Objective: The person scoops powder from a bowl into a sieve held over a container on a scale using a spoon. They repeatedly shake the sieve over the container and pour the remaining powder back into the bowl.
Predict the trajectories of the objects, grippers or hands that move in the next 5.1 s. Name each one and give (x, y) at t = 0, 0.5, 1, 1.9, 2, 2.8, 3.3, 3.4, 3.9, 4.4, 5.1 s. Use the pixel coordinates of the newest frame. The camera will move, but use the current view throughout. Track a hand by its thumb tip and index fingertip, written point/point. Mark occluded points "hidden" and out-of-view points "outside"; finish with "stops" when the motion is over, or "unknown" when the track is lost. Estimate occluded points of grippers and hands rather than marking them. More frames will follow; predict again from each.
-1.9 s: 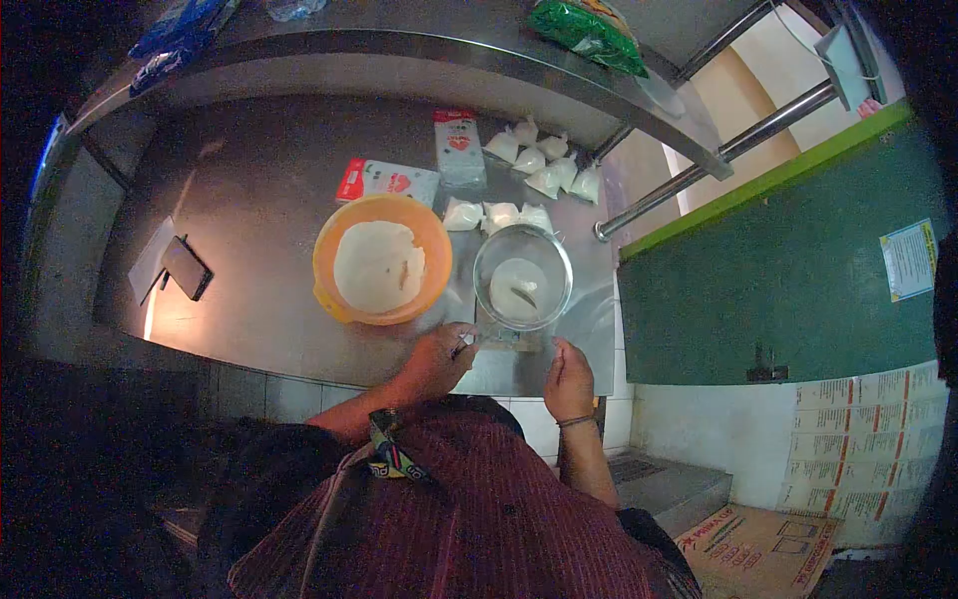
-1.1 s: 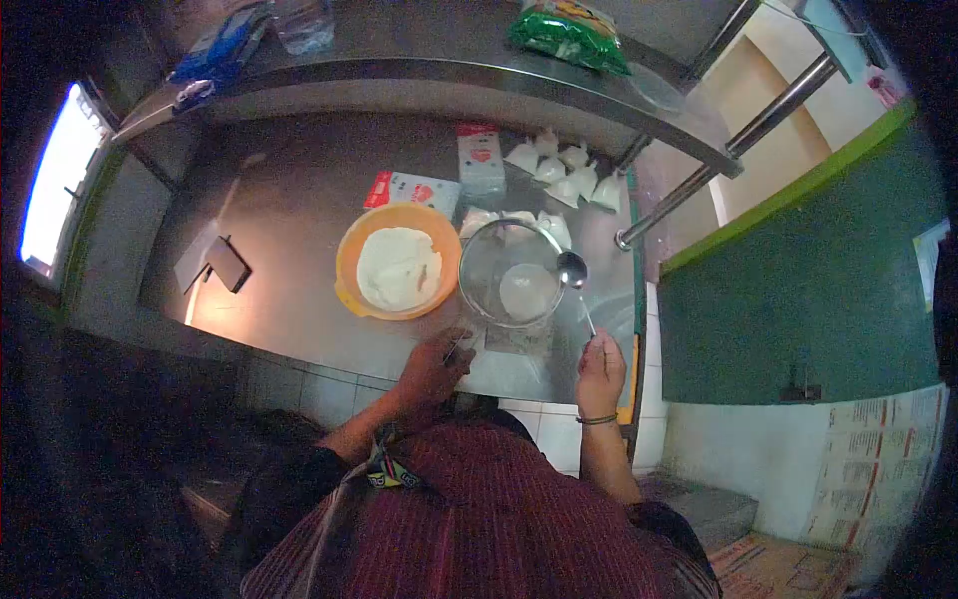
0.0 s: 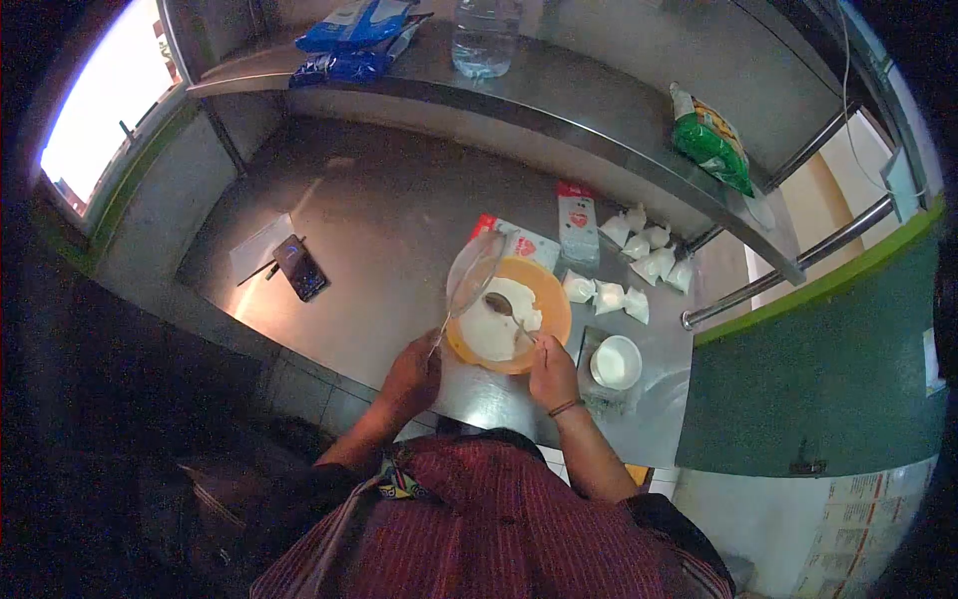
metal mesh sieve: (473, 274) (490, 282) (493, 284) (479, 271) (477, 271) (455, 274) (468, 275) (470, 277) (477, 285) (539, 305) (627, 349)
metal spoon: (512, 316) (512, 307) (523, 308) (542, 311) (544, 314) (513, 330) (526, 336) (530, 334) (518, 316) (561, 332) (643, 369)
left hand: (433, 350)/(443, 329) (437, 358)/(442, 333) (438, 358)/(442, 333) (433, 350)/(436, 339) (432, 348)/(435, 337) (419, 354)/(426, 337) (430, 349)/(437, 338) (432, 347)/(439, 339) (436, 353)/(447, 353) (484, 364)/(484, 380) (573, 407)/(576, 401)
right hand: (539, 341)/(533, 333) (523, 331)/(523, 312) (520, 328)/(517, 307) (565, 335)/(564, 325) (565, 337)/(564, 328) (538, 329)/(537, 328) (559, 351)/(551, 355) (563, 351)/(554, 349) (552, 335)/(542, 334) (595, 356)/(583, 352) (662, 392)/(654, 387)

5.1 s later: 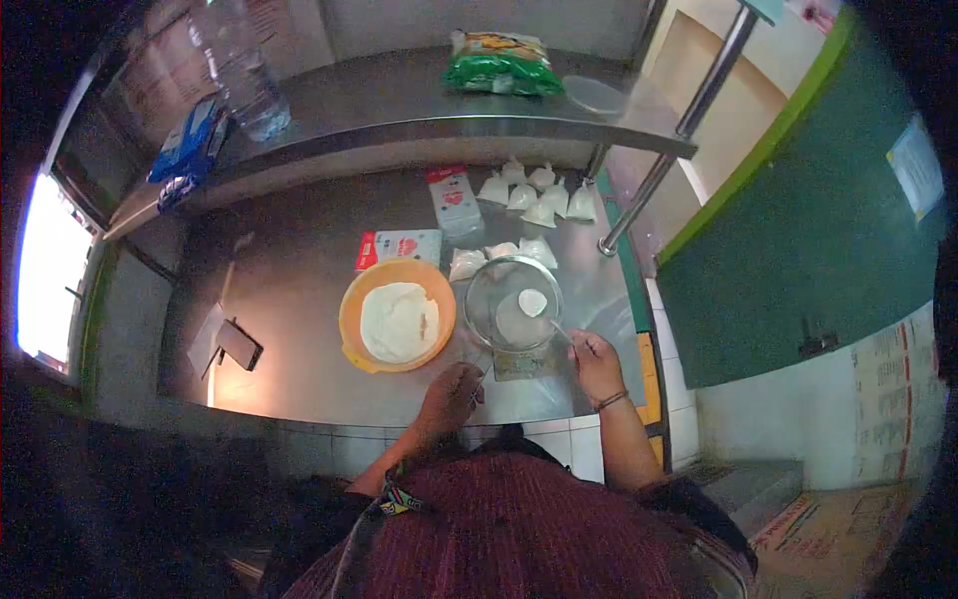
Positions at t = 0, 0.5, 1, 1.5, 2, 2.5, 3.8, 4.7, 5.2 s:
left hand: (476, 381)/(479, 374) (493, 375)/(496, 383) stops
right hand: (576, 333)/(568, 330) (577, 334)/(570, 334) (584, 337)/(578, 322) (580, 351)/(571, 338) (579, 349)/(573, 335) (577, 353)/(571, 336) (578, 356)/(572, 338) (571, 364)/(567, 346) (578, 356)/(574, 334)

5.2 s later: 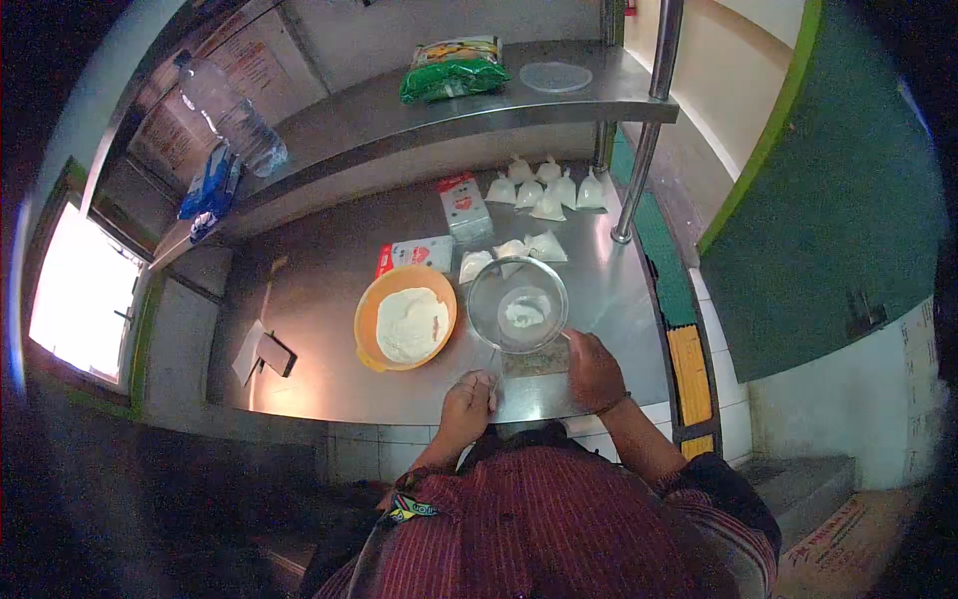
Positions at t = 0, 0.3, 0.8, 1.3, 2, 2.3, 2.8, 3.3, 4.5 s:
left hand: (485, 375)/(492, 381) (485, 377)/(493, 387) (486, 379)/(491, 386) (489, 378)/(495, 384) (496, 386)/(490, 379) stops
right hand: (575, 349)/(571, 326) (574, 360)/(567, 340) (577, 348)/(572, 332) (574, 348)/(568, 331) (561, 348)/(557, 328) (567, 344)/(561, 324) (570, 353)/(564, 331) (585, 332)/(581, 315) (576, 345)/(575, 326)

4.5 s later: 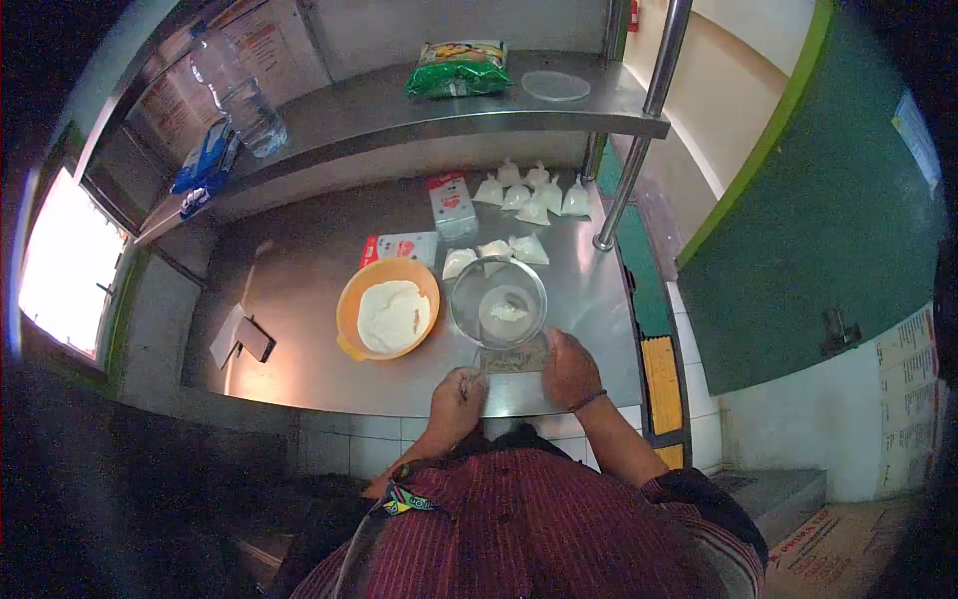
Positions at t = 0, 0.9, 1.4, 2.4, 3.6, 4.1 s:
metal mesh sieve: (498, 304) (493, 299) (490, 300) (484, 292) stops
left hand: (482, 378)/(476, 372) (458, 368)/(458, 360) (449, 363)/(449, 355) (443, 352)/(445, 344) stops
right hand: (554, 343)/(554, 325) (528, 343)/(528, 323) (538, 338)/(539, 339) (542, 326)/(546, 327) (528, 331)/(530, 317) (527, 338)/(530, 326)

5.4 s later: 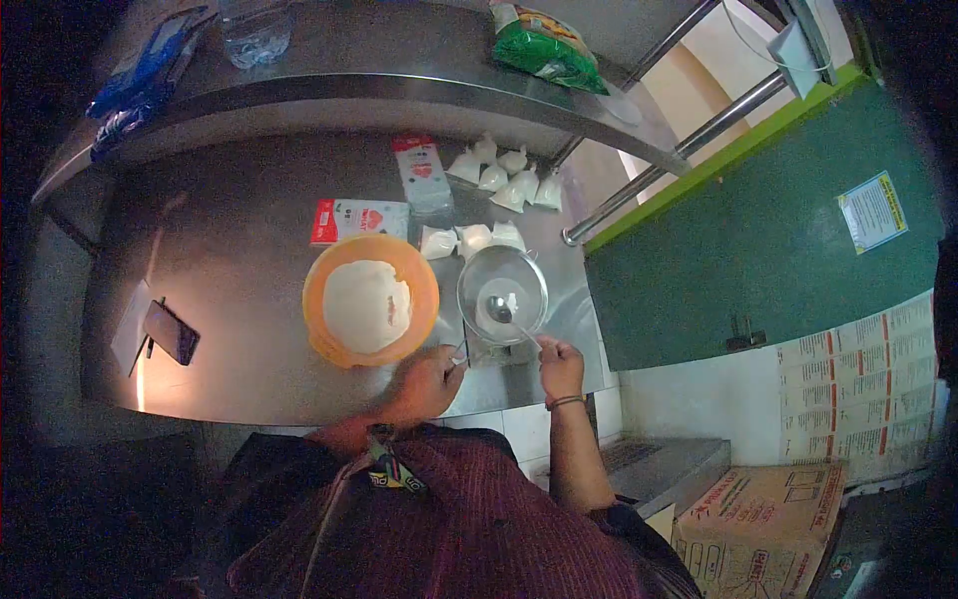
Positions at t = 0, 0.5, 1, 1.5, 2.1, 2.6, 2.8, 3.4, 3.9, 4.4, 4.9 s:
metal mesh sieve: (501, 297) (503, 296) (502, 292) (504, 293) (506, 291) (507, 293) (508, 294) (507, 296) (437, 289) (354, 284) (333, 259)
metal spoon: (515, 322) (517, 315) (521, 308) (525, 308) (527, 311) (531, 306) (532, 307) (561, 300) (542, 291) (454, 293) (391, 262)
left hand: (461, 365)/(456, 353) (461, 367)/(457, 355) (459, 363)/(455, 352) (461, 360)/(456, 353) (461, 360)/(457, 349) (462, 362)/(460, 351) (465, 364)/(462, 352) (478, 374)/(468, 362) (432, 386)/(424, 372) (317, 367)/(324, 349) (282, 336)/(300, 328)
right hand: (544, 335)/(537, 339) (546, 332)/(542, 332) (551, 341)/(550, 327) (555, 346)/(549, 326) (556, 343)/(553, 327) (561, 341)/(559, 325) (557, 343)/(554, 326) (580, 333)/(577, 319) (566, 333)/(552, 316) (480, 335)/(471, 316) (419, 301)/(416, 287)

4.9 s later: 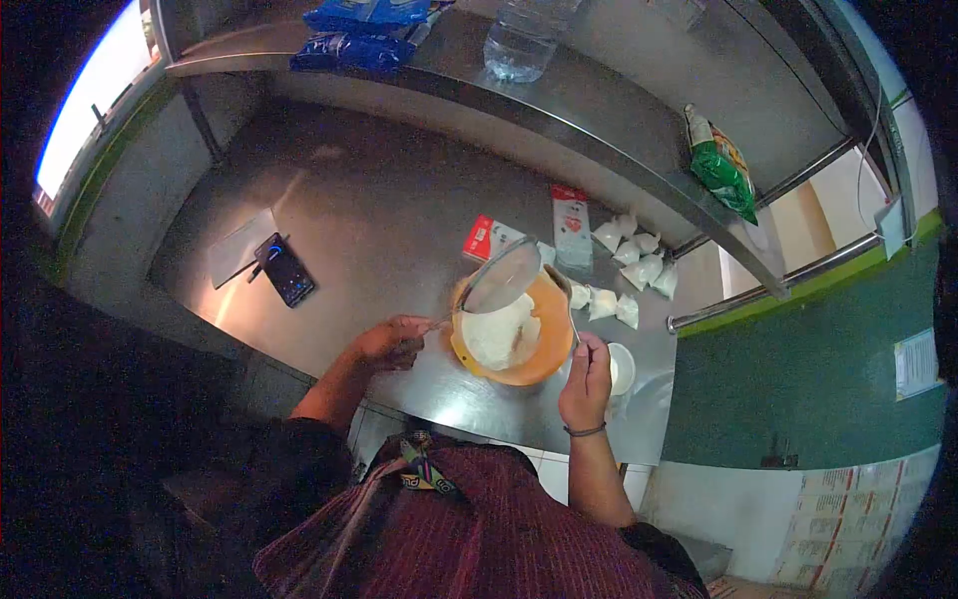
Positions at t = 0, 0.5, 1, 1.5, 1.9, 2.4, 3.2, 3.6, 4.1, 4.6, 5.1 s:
metal mesh sieve: (500, 277) (487, 270) (485, 265) (488, 265) (505, 277) (522, 279) (485, 243) (499, 268) (497, 286) (550, 324) (622, 364)
metal spoon: (567, 302) (546, 291) (535, 309) (519, 320) (550, 324) (536, 333) (507, 349) (527, 357) (541, 335) (568, 346) (643, 378)
left hand: (426, 325)/(443, 323) (418, 323)/(438, 319) (420, 322)/(440, 322) (428, 326)/(454, 323) (435, 330)/(456, 322) (458, 351)/(465, 318) (435, 331)/(431, 293) (438, 343)/(440, 309) (443, 355)/(443, 318) (486, 389)/(487, 359) (567, 409)/(578, 389)
right hand: (582, 343)/(579, 330) (556, 331)/(551, 320) (548, 345)/(544, 332) (523, 352)/(517, 339) (554, 359)/(550, 346) (549, 350)/(548, 344) (528, 353)/(523, 353) (553, 369)/(550, 372) (566, 353)/(558, 354) (591, 366)/(583, 366) (659, 396)/(653, 393)

